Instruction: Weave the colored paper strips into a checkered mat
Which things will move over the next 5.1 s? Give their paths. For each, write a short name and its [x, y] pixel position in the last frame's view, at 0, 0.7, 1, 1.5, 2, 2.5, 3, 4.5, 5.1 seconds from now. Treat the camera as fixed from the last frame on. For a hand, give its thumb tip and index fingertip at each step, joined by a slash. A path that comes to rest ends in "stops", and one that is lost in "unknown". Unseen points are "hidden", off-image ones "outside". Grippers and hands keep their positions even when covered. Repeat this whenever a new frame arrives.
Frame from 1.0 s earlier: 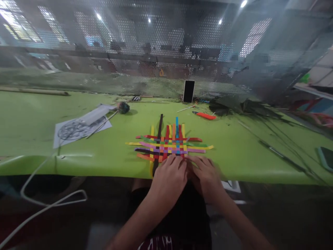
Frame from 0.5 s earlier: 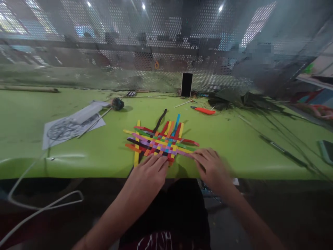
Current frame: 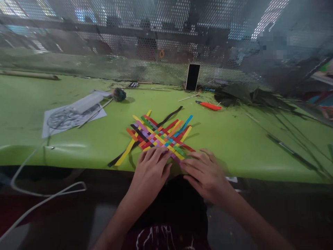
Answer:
woven mat of colored paper strips: [160, 138] [158, 137] [157, 136] [155, 136] stops
left hand: [168, 162]/[173, 153] [162, 164]/[169, 153] [163, 159]/[166, 154] [163, 159]/[169, 158] [162, 164]/[169, 158] [162, 164]/[170, 159] stops
right hand: [186, 173]/[180, 167] [186, 165]/[176, 162] [183, 157]/[175, 161] [177, 155]/[171, 156] [176, 153]/[170, 151] [170, 145]/[166, 140] [174, 151]/[168, 146] [175, 147]/[167, 149] [173, 146]/[166, 150]

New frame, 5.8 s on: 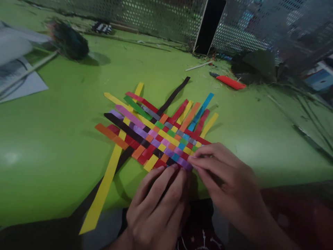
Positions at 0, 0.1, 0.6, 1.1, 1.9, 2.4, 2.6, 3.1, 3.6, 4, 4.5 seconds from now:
woven mat of colored paper strips: [160, 136] [161, 137] [161, 137] [162, 136] [159, 136] [160, 135] [160, 135] [163, 138] [168, 139] stops
left hand: [181, 189]/[192, 179] [181, 189]/[191, 180] [182, 190]/[192, 176] [182, 190]/[193, 177] [183, 186]/[194, 177] [180, 188]/[193, 179] [180, 186]/[195, 178] [192, 180]/[200, 166] [193, 179]/[201, 165] [194, 178]/[200, 164] [201, 179]/[195, 169]
right hand: [201, 160]/[190, 164] [203, 163]/[191, 162] [202, 165]/[190, 168] [202, 164]/[189, 166] [184, 152]/[184, 159] [175, 143]/[168, 146] [169, 138]/[166, 142] [167, 140]/[168, 142] [177, 145]/[176, 147] [175, 144]/[174, 145] [171, 144]/[170, 142]

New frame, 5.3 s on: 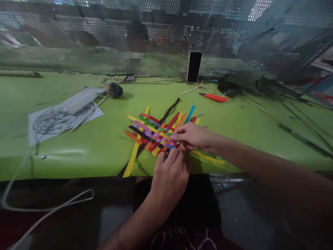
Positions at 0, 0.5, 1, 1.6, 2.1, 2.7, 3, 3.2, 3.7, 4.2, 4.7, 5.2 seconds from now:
left hand: [186, 158]/[185, 157] [184, 157]/[185, 153] [184, 158]/[184, 155] [184, 159]/[183, 156] [184, 159]/[184, 159] [185, 158]/[185, 150] [184, 158]/[183, 155] [184, 158]/[184, 154] [185, 157]/[184, 154] [185, 158]/[184, 154] [184, 158]/[184, 158] [184, 158]/[184, 152]
right hand: [169, 139]/[174, 143] [172, 140]/[173, 141] [172, 142]/[171, 145] [171, 141]/[170, 143] [172, 142]/[175, 146] [175, 142]/[172, 146] [174, 142]/[176, 147] [174, 141]/[178, 146] [174, 142]/[176, 146] [172, 143]/[174, 147] [173, 144]/[175, 147] [172, 142]/[165, 140]

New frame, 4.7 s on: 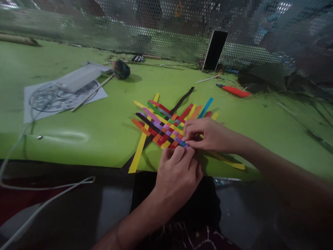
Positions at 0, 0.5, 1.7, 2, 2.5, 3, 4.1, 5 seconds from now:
woven mat of colored paper strips: [169, 127] [169, 127] [175, 129] [175, 129] [177, 126] [178, 126] [175, 128] [184, 138]
left hand: [198, 158]/[197, 158] [199, 159]/[199, 151] [195, 162]/[201, 147] [193, 162]/[199, 151] [195, 145]/[196, 140] [197, 149]/[201, 143] [195, 157]/[203, 145] [188, 170]/[198, 159]
right hand: [186, 141]/[189, 145] [185, 138]/[177, 135] [175, 136]/[175, 133] [174, 135]/[177, 136] [215, 116]/[210, 110] [205, 116]/[203, 115] [203, 114]/[200, 112] [232, 189]/[226, 181]

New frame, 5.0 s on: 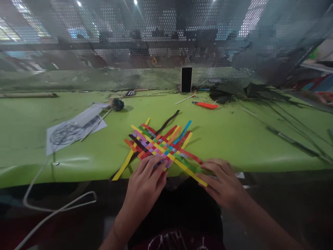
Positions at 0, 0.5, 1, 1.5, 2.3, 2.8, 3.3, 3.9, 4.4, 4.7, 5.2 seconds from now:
left hand: [164, 170]/[170, 160] [168, 164]/[171, 159] [167, 171]/[174, 161] [167, 174]/[175, 161] [169, 173]/[174, 162] [171, 173]/[175, 162] [174, 171]/[175, 161] stops
right hand: [201, 181]/[194, 175] [196, 178]/[188, 178] [169, 146]/[171, 148] [164, 146]/[166, 147] [166, 149]/[165, 150] unknown

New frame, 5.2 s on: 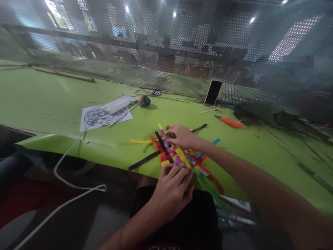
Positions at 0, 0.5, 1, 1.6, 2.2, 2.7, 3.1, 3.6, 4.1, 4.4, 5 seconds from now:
left hand: [192, 183]/[196, 172] [192, 182]/[196, 173] [191, 180]/[195, 172] [190, 180]/[195, 172] [191, 183]/[195, 174] [190, 186]/[195, 174] [193, 187]/[195, 181] [191, 188]/[196, 175] [188, 186]/[194, 176] [186, 185]/[194, 175] [183, 186]/[192, 175]
right hand: [167, 141]/[165, 137] [169, 140]/[167, 141] [168, 140]/[166, 141] [168, 140]/[167, 143] [210, 173]/[203, 173] [198, 211]/[188, 192] [203, 190]/[189, 175] [207, 191]/[195, 176] [201, 188]/[190, 171] [201, 187]/[189, 170] [199, 188]/[187, 173]

